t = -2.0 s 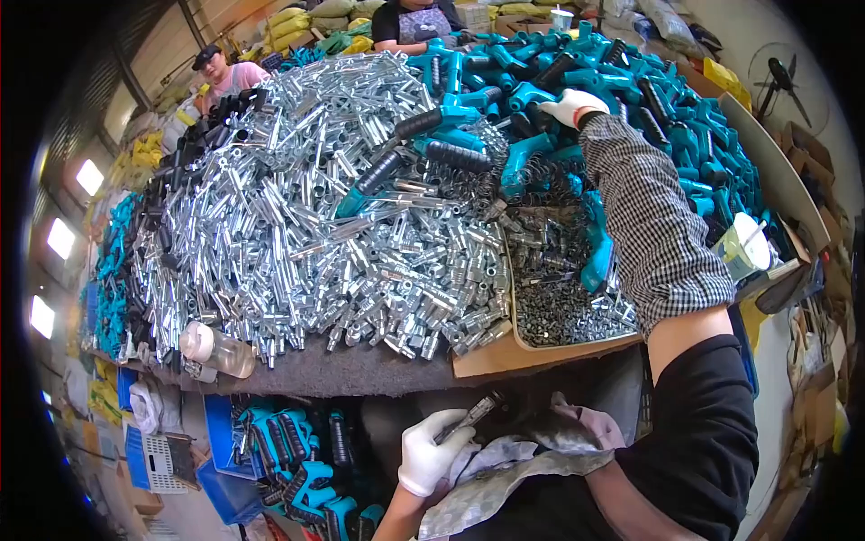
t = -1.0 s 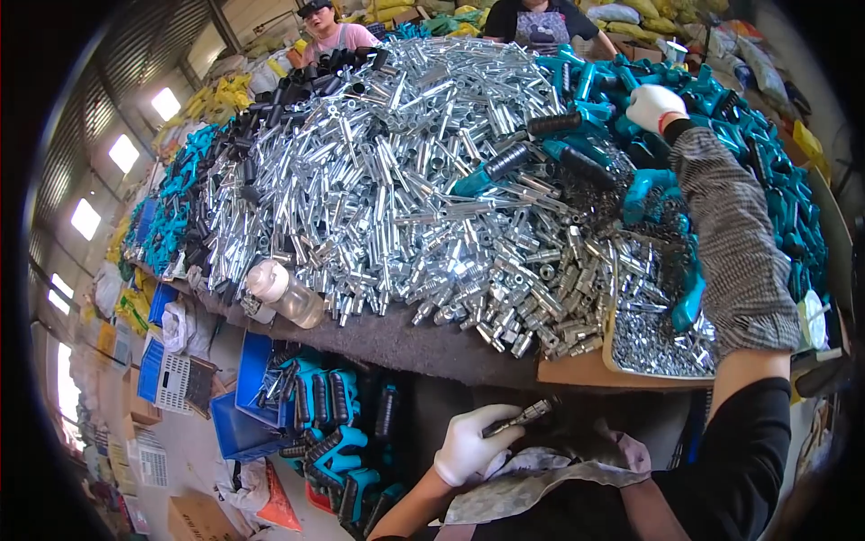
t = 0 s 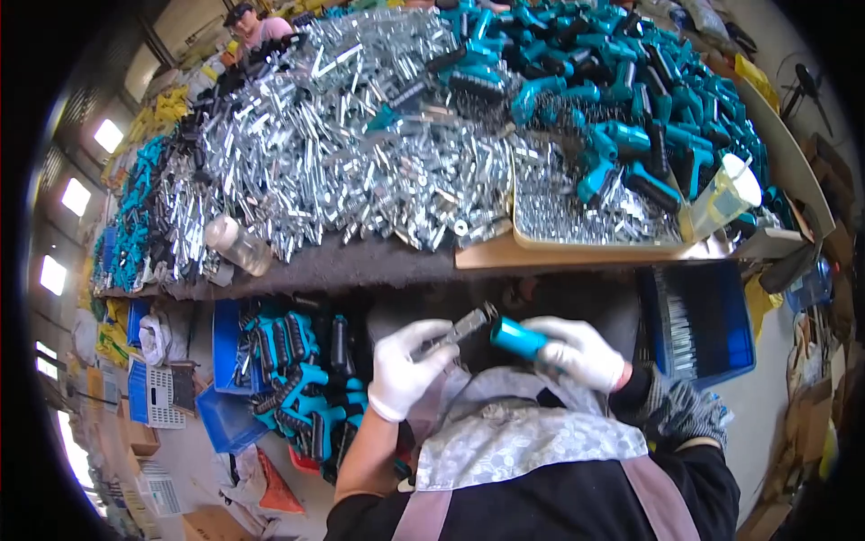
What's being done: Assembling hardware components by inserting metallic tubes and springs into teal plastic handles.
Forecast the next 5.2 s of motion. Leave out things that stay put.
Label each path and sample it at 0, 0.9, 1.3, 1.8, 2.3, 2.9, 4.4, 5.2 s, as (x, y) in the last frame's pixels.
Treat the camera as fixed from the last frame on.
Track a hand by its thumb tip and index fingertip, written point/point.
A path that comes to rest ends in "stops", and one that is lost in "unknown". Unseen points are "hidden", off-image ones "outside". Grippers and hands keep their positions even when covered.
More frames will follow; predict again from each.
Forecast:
teal plastic barrel: (524, 341) (507, 379) (534, 358) (519, 344) (506, 350) (514, 359) (506, 339) (492, 350)
left hand: (451, 351)/(444, 329) (510, 405)/(514, 356) (533, 378)/(534, 342) (513, 368)/(513, 331) (516, 365)/(513, 334) (517, 377)/(521, 340) (494, 363)/(497, 328) (495, 367)/(495, 301)
right hand: (540, 353)/(522, 332) (515, 380)/(503, 359) (610, 231)/(609, 226) (583, 276)/(579, 270) (531, 346)/(530, 341) (526, 369)/(531, 358) (557, 202)/(560, 197) (514, 363)/(505, 333)

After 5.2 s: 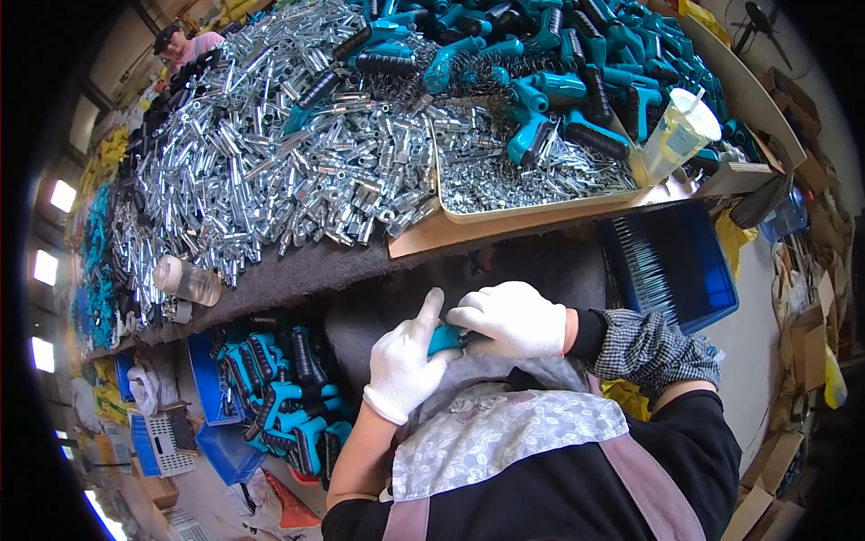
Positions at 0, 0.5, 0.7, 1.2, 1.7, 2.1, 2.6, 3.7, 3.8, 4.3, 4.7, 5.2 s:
metal valve tube with spring: hidden hidden hidden hidden hidden (435, 349) (431, 345) hidden hidden (380, 325) (408, 389) (426, 380)
teal plastic barrel: (445, 338) (469, 316) (474, 318) (459, 316) (456, 302) (433, 275) (427, 273) (365, 248) (357, 251) (384, 255) (425, 310) (428, 307)
black ribbed grip sleeve: hidden hidden hidden hidden hidden hidden hidden hidden hidden (435, 124) (448, 239) (459, 270)
left hand: (454, 355)/(435, 289) (462, 345)/(453, 310) (464, 346)/(459, 312) (454, 345)/(444, 310) (453, 334)/(440, 300) (433, 303)/(428, 273) (432, 309)/(421, 273) (334, 267)/(381, 266) (331, 269)/(381, 270) (365, 282)/(393, 253) (417, 342)/(426, 305) (422, 331)/(429, 300)
right hand: (471, 348)/(455, 319) (501, 198)/(502, 195) (497, 193)/(500, 192) (482, 190)/(488, 186) (486, 182)/(492, 177) (451, 286)/(450, 273) (436, 290)/(438, 276) (438, 32)/(440, 30) (441, 32)/(442, 32) (452, 92)/(444, 97) (468, 202)/(463, 216) (489, 262)/(451, 230)

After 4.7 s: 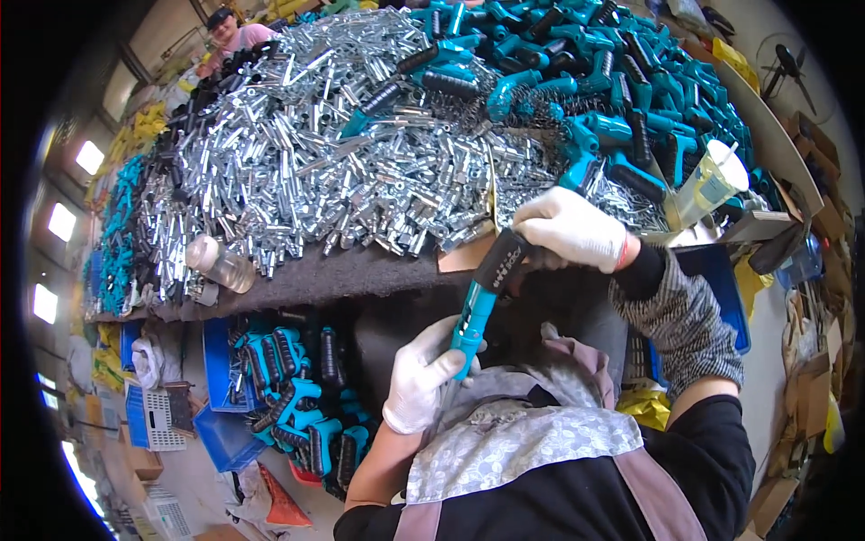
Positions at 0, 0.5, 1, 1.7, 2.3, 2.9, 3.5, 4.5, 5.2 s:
teal plastic barrel: (472, 325) (471, 322) (518, 345) (491, 363) (492, 388) stops
black ribbed grip sleeve: (501, 260) (510, 290) (528, 278) (503, 332) (503, 359) (501, 360) (501, 359) (497, 363) (493, 360)
left hand: (465, 353)/(469, 320) (466, 344)/(471, 317) (505, 371)/(507, 343) (485, 356)/(496, 336) (492, 366)/(506, 359) (489, 359)/(506, 362) (491, 357)/(509, 366) (484, 355)/(505, 366) (480, 356)/(502, 360)
right hand: (525, 227)/(517, 240) (542, 285)/(503, 252) (554, 277)/(531, 236) (506, 327)/(494, 306) (497, 336)/(491, 344) (493, 333)/(484, 331) (493, 335)/(483, 329) (490, 337)/(482, 330) (483, 333)/(474, 333)

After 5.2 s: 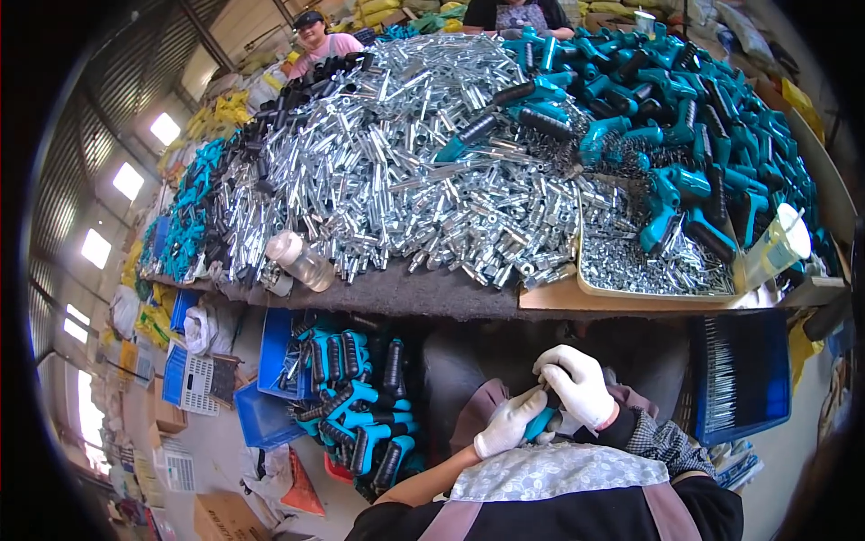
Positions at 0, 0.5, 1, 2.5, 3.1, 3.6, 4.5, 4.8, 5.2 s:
teal plastic barrel: (539, 422) (538, 420) (538, 416) (590, 389) (571, 392) (562, 389) (534, 382) (520, 396) (509, 435)
black ribbed grip sleeve: (551, 398) hidden hidden (606, 381) (589, 382) (589, 382) (559, 369) (550, 389) (550, 425)
teal pistol-grip handle: (688, 185) (688, 185) (688, 185) (688, 185) (676, 193) (677, 235) (661, 359) (631, 383) (624, 376)
left hand: (540, 392)/(559, 398) (542, 391)/(557, 394) (542, 385)/(560, 391) (611, 403)/(605, 364) (596, 405)/(588, 362) (587, 407)/(584, 360) (563, 398)/(557, 350) (542, 414)/(547, 367) (536, 438)/(548, 429)
right hand: (548, 371)/(540, 369) (545, 370)/(539, 368) (545, 366)/(539, 364) (690, 206)/(686, 206) (682, 207)/(683, 209) (604, 359)/(605, 356) (671, 348)/(643, 332) (623, 403)/(604, 370) (607, 426)/(583, 427)

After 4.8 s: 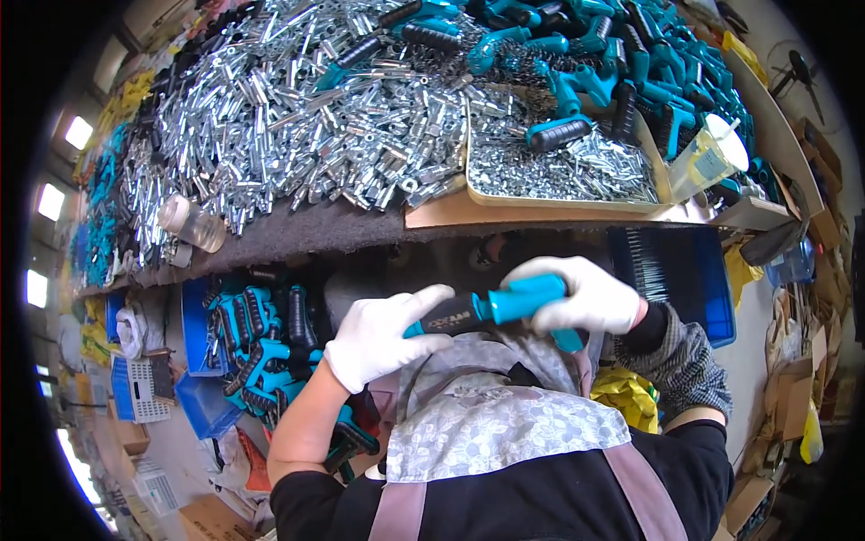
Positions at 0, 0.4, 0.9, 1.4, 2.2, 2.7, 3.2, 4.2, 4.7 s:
metal valve tube with spring: hidden (385, 387) hidden hidden hidden (353, 298) (380, 293) (439, 282) (434, 304)
teal plastic barrel: (418, 327) (416, 373) (405, 315) hidden hidden hidden (412, 339) (467, 307) (459, 326)
black ribbed grip sleeve: (450, 315) (459, 356) (432, 301) (394, 314) (407, 316) (449, 328) (428, 334) (491, 330) hidden
teal pistol-grip handle: (541, 300) (531, 292) (513, 281) (454, 284) (434, 286) (499, 343) (477, 324) (526, 352) (519, 332)
left hand: (448, 345)/(446, 292) (442, 373)/(463, 361) (426, 326)/(415, 292) (419, 318)/(401, 303) (433, 324)/(421, 309) (419, 314)/(424, 307) (425, 336)/(420, 325) (317, 222)/(306, 214) (325, 230)/(312, 219)
right hand: (537, 324)/(510, 288) (525, 352)/(495, 355) (580, 263)/(526, 210) (532, 305)/(492, 276) (481, 368)/(460, 343) (466, 315)/(458, 330) (465, 337)/(461, 319) (455, 329)/(434, 304) (450, 348)/(434, 313)

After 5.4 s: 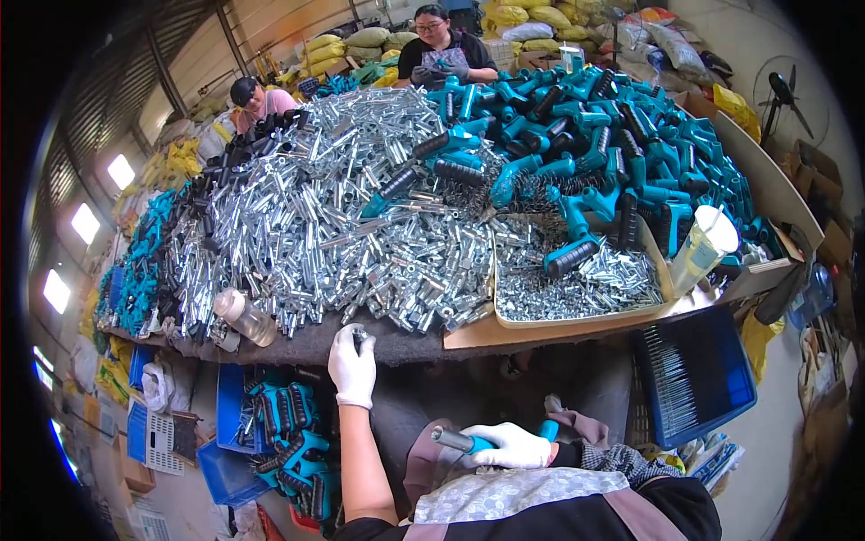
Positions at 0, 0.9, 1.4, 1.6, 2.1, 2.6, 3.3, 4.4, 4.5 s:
metal valve tube with spring: (453, 440) (547, 290) (565, 271) (557, 273) (565, 287) (563, 286) (554, 284) stops
teal plastic barrel: (481, 445) (549, 328) (565, 314) (561, 317) (563, 328) stops
black ribbed grip sleeve: hidden (548, 366) (565, 360) (564, 358) (559, 365) stops
teal pistol-grip handle: (546, 434) (552, 395) (564, 402) (567, 399) (559, 397) (558, 393) (564, 397) stops
small metal fitting: (359, 335) (360, 335) (355, 328) (328, 323) (363, 335) (366, 334) stops
left hand: (370, 339)/(358, 329) (369, 336)/(356, 327) (369, 332)/(358, 322) (342, 324)/(329, 313) (373, 340)/(364, 328) (379, 335)/(366, 324) stops
right hand: (470, 459)/(459, 441) (538, 332)/(534, 324) (565, 298)/(555, 310) (558, 298)/(548, 306) (558, 316)/(551, 310) (556, 316)/(549, 310) (551, 315)/(544, 311) stops

